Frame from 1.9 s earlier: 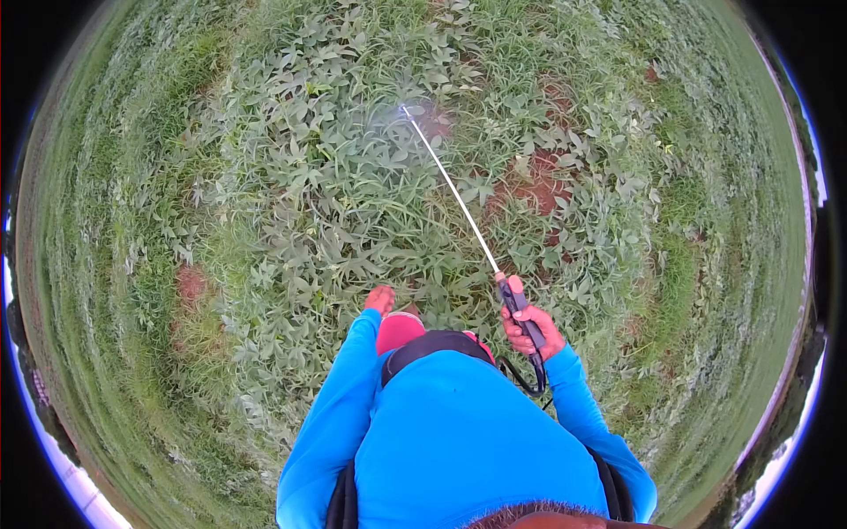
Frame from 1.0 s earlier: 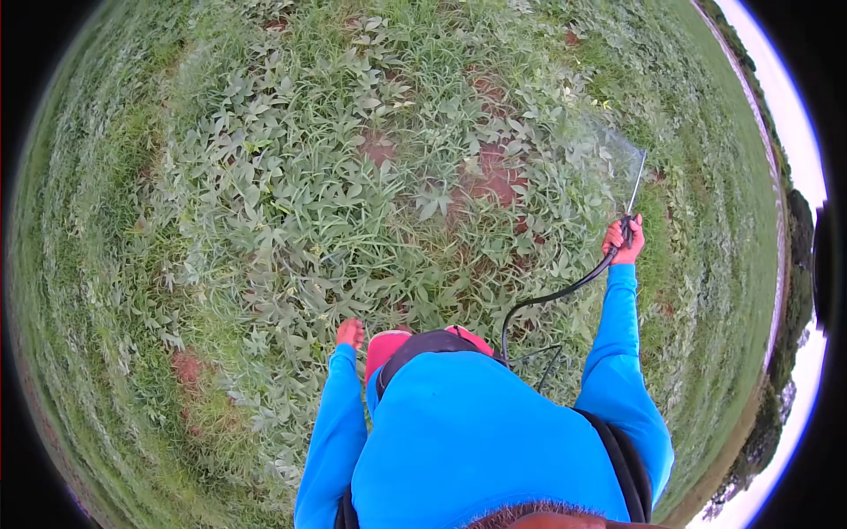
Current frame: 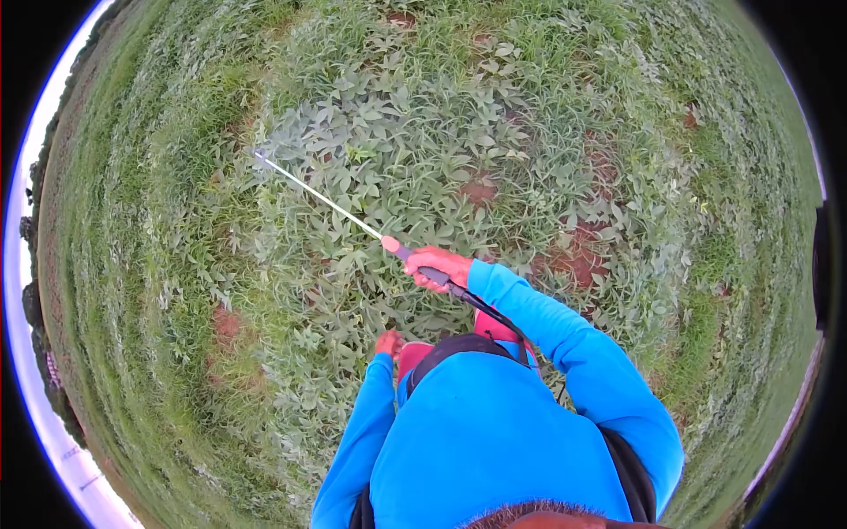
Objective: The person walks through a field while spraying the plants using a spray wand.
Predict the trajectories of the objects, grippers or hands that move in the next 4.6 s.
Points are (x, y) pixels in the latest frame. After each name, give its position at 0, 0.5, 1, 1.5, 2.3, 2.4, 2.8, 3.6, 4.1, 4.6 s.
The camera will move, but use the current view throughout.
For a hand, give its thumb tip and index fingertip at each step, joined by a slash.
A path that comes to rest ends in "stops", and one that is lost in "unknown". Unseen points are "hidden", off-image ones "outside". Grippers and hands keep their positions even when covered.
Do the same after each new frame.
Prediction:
metal spray wand with black handle: (357, 221) (319, 158) (466, 83) (625, 120) (674, 69) (658, 52) (574, 14) outside outside outside
left hand: (394, 329)/(401, 335) (411, 262)/(418, 271) (421, 247)/(425, 257) (429, 184)/(434, 195) (409, 111)/(414, 118) (407, 101)/(412, 108) (416, 118)/(420, 125) (411, 74)/(418, 84) (389, 120)/(395, 128) (411, 70)/(417, 80)
right hand: (410, 267)/(416, 272) (369, 186)/(374, 200) (513, 128)/(508, 143) (642, 165)/(635, 170) (682, 87)/(671, 87) (669, 75)/(656, 74) (606, 43)/(596, 46) outside outside outside

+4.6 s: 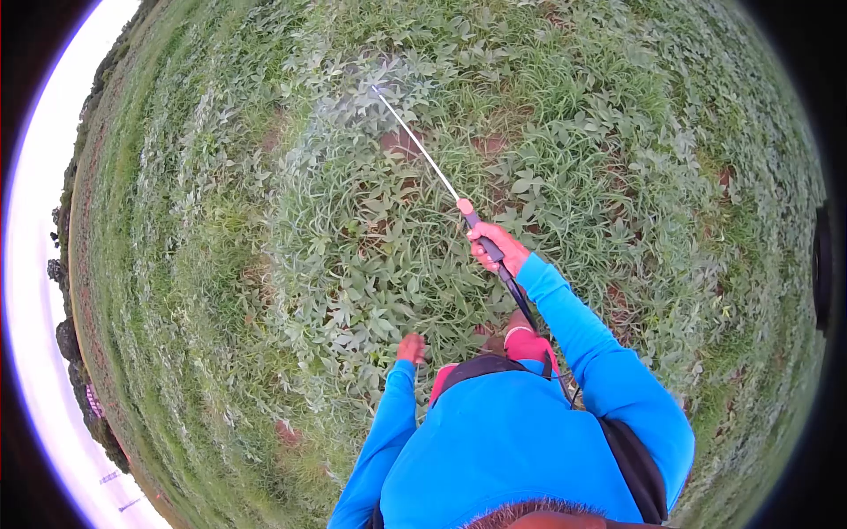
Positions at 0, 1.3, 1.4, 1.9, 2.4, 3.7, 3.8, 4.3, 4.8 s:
metal spray wand with black handle: (445, 181) (724, 150) (711, 132) (546, 47) (330, 54) outside outside outside outside
left hand: (415, 332)/(422, 339) (441, 215)/(448, 225) (434, 216)/(442, 224) (435, 187)/(441, 194) (410, 143)/(414, 149) (424, 99)/(428, 107) (430, 89)/(433, 97) (448, 30)/(452, 37) (429, 43)/(434, 50)
right hand: (473, 232)/(479, 240) (723, 179)/(713, 177) (714, 171)/(705, 169) (577, 90)/(570, 95) (373, 50)/(377, 63) (562, 1)/(555, 4) outside outside outside

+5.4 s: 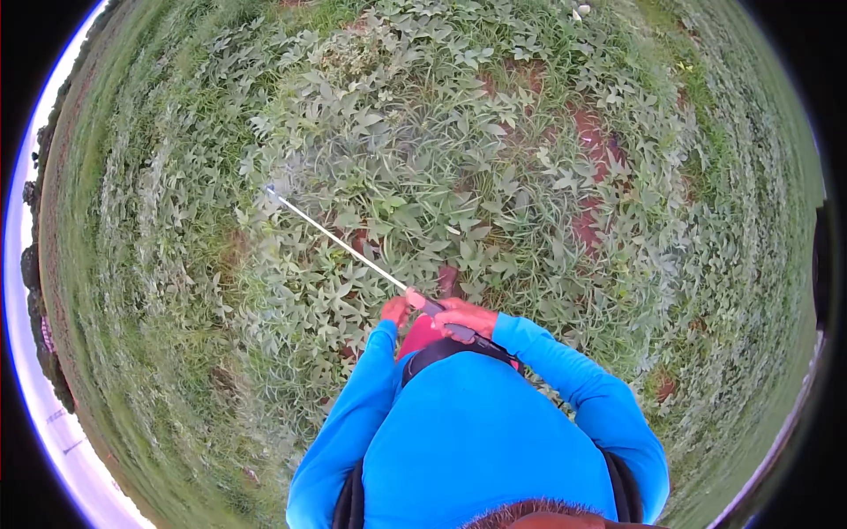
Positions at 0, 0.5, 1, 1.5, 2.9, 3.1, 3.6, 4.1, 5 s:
metal spray wand with black handle: (375, 267) (275, 199) (403, 130) (588, 170) (654, 95) (618, 60) outside outside outside
left hand: (403, 299)/(407, 303) (366, 264)/(373, 271) (392, 247)/(398, 256) (422, 209)/(423, 220) (461, 106)/(460, 118) (468, 100)/(469, 112) (448, 59)/(451, 68) (411, 42)/(414, 50) (445, 35)/(447, 41)
right hand: (435, 322)/(435, 323) (321, 225)/(332, 232) (457, 190)/(456, 196) (616, 250)/(603, 251) (656, 139)/(652, 140) (635, 107)/(630, 109) outside outside outside

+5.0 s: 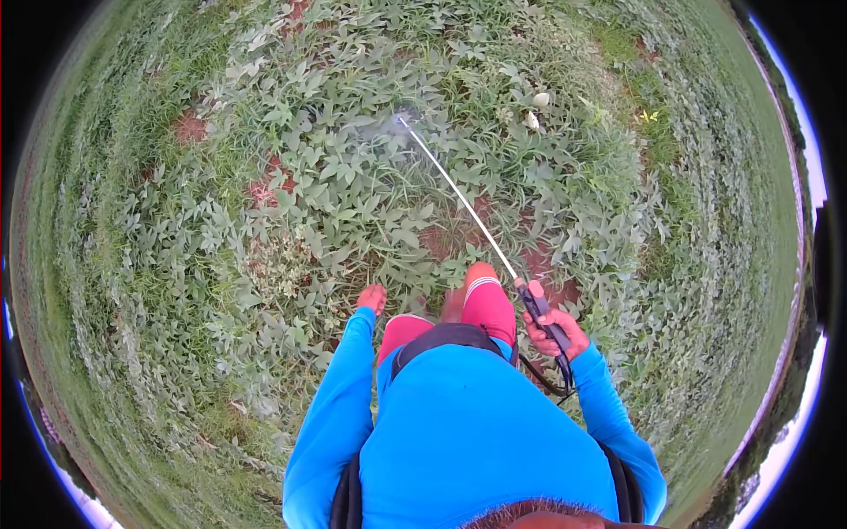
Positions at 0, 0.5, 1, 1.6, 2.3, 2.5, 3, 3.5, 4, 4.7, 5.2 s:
metal spray wand with black handle: (492, 241) (629, 197) (689, 184) (625, 120) (371, 2) outside outside outside outside outside outside
left hand: (379, 284)/(384, 292) (412, 250)/(414, 258) (455, 152)/(455, 163) (409, 174)/(411, 183) (386, 100)/(391, 105) (360, 100)/(365, 105) (341, 90)/(348, 98) (362, 78)/(368, 87) (376, 50)/(380, 58) outside outside
right hand: (544, 319)/(530, 321) (642, 268)/(630, 266) (678, 201)/(672, 202) (636, 167)/(628, 167) (430, 15)/(429, 24) outside/(357, 9) outside outside outside outside outside

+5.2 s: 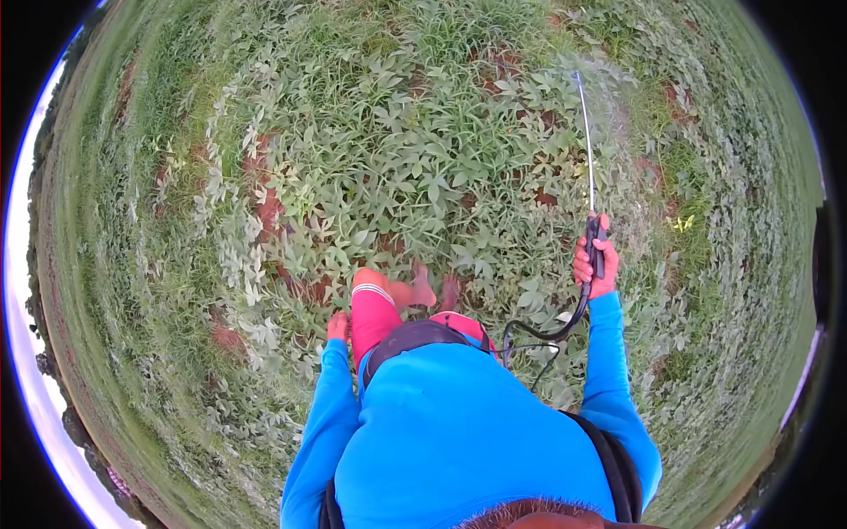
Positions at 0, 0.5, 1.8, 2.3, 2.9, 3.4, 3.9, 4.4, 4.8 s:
metal spray wand with black handle: (590, 179) (381, 185) (241, 97) (371, 42) outside outside outside outside (208, 9)
left hand: (343, 310)/(349, 316) (346, 237)/(352, 244) (303, 186)/(310, 192) (313, 160)/(318, 166) (305, 85)/(310, 93) (289, 93)/(295, 103) (296, 72)/(301, 79) (284, 37)/(289, 41) (272, 49)/(279, 55)
right hand: (598, 240)/(585, 243) (440, 236)/(438, 243) (274, 102)/(282, 110) (407, 56)/(406, 72) outside outside outside outside (230, 1)/(239, 5)

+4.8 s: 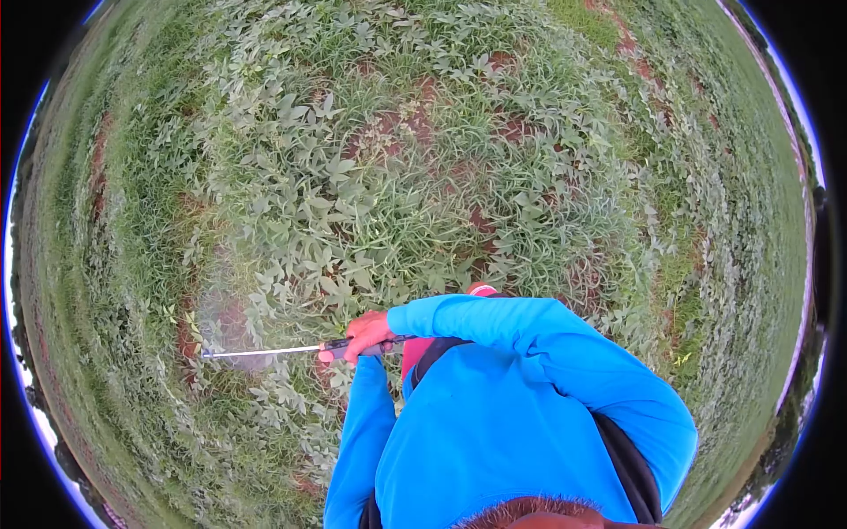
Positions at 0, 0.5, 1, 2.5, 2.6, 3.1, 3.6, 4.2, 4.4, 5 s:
metal spray wand with black handle: (294, 349) (335, 204) (530, 104) (442, 6) (410, 8) (256, 48) (238, 23) outside outside outside
left hand: (372, 317)/(381, 321) (376, 323)/(384, 327) (375, 245)/(381, 252) (358, 130)/(363, 139) (356, 119)/(362, 128) (333, 102)/(340, 108) (309, 100)/(316, 106) (327, 74)/(333, 79) (333, 65)/(337, 70) (358, 6)/(362, 12)
right hand: (354, 363)/(365, 353) (400, 244)/(405, 250) (567, 156)/(557, 162) (476, 30)/(474, 36) (451, 23)/(450, 30) (299, 35)/(303, 46) (268, 15)/(273, 23) outside outside outside

